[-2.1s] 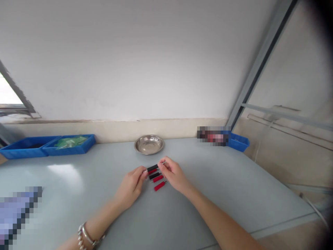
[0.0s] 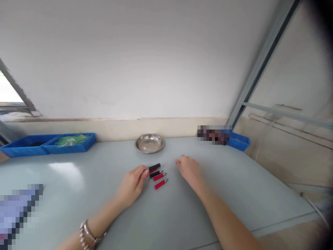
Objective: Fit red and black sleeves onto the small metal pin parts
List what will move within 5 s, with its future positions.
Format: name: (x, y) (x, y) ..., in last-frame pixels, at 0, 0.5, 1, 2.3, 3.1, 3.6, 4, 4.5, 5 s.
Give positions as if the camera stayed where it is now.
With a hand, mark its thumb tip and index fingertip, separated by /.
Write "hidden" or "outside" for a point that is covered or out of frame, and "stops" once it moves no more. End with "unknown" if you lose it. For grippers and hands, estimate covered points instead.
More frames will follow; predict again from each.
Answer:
pen with black sleeve: (154, 167) (154, 168) (155, 173) (146, 169) (149, 167) stops
pen with red sleeve: (160, 184) (160, 184) (160, 184) (158, 182) (155, 171) (155, 168) stops
left hand: (149, 172)/(149, 179) (149, 172)/(149, 177) (151, 175)/(152, 180) (140, 170)/(142, 168) (150, 174)/(151, 172) (148, 171)/(150, 172) (148, 171)/(149, 175) stops
right hand: (178, 161)/(181, 164) (166, 164)/(166, 169) (166, 189)/(165, 181) (162, 184)/(163, 181) (160, 173)/(161, 172) (160, 164)/(164, 176) (160, 165)/(166, 173) (160, 164)/(164, 174) (160, 164)/(163, 172)

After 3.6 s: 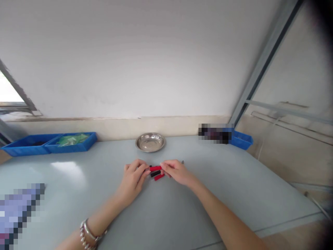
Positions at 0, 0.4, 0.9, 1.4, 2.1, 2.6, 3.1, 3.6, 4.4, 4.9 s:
pen with red sleeve: (155, 168) (155, 168) (155, 168) (154, 168) (153, 167) (153, 168) (153, 168) (153, 167) (152, 167) (148, 163)
left hand: (148, 171)/(150, 171) (148, 171)/(149, 175) (147, 170)/(149, 174) (147, 170)/(149, 174) (146, 169)/(147, 178) (147, 169)/(148, 176) (147, 169)/(148, 176) (147, 169)/(147, 178) (146, 168)/(147, 177) (144, 165)/(143, 170)
right hand: (161, 163)/(164, 176) (161, 164)/(167, 173) (161, 163)/(164, 174) (160, 164)/(164, 172) (161, 166)/(160, 166) (160, 163)/(163, 173) (160, 165)/(161, 170) (160, 166)/(159, 167) (164, 163)/(163, 167) (172, 164)/(174, 169)

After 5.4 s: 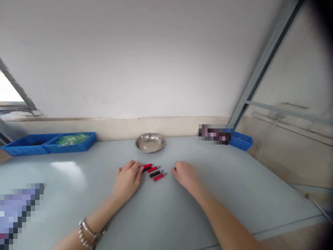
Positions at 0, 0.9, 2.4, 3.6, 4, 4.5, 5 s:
pen with red sleeve: (159, 177) (159, 177) (158, 177) (154, 170) stops
left hand: (142, 168)/(142, 170) (143, 171)/(144, 169) (143, 172)/(143, 171) (148, 172)/(149, 172) (148, 171)/(149, 175) stops
right hand: (175, 169)/(177, 172) (169, 169)/(170, 171) (165, 177)/(162, 176) (160, 167)/(161, 177) (161, 167)/(163, 175) stops

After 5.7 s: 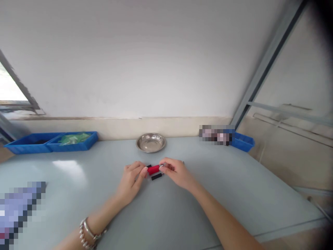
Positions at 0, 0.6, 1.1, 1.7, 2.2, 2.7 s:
right hand: (161, 168)/(159, 169) (161, 165)/(164, 175) (161, 167)/(161, 169) stops

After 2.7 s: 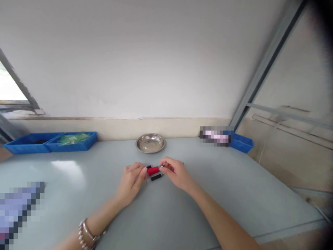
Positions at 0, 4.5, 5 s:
pen with red sleeve: (153, 170) (145, 165) (145, 165)
small metal cone tip: (161, 168) (175, 169) (175, 169)
left hand: (146, 170)/(147, 180) (139, 168)/(139, 167) (139, 169)/(140, 167)

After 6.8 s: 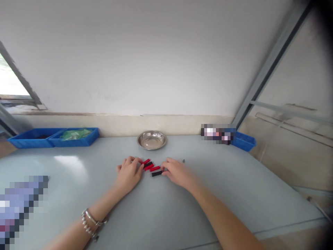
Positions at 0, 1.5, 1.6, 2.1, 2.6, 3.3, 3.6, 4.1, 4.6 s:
pen with black sleeve: (157, 173) (154, 164) stops
left hand: (143, 165)/(143, 163) (148, 167)/(150, 166) (149, 167)/(150, 167) (147, 165)/(148, 169) (148, 167)/(150, 165) stops
right hand: (164, 172)/(163, 174) (162, 162)/(165, 170) (162, 162)/(166, 170) (160, 164)/(160, 167) (161, 161)/(164, 168) (161, 161)/(165, 169) (160, 162)/(161, 165) stops

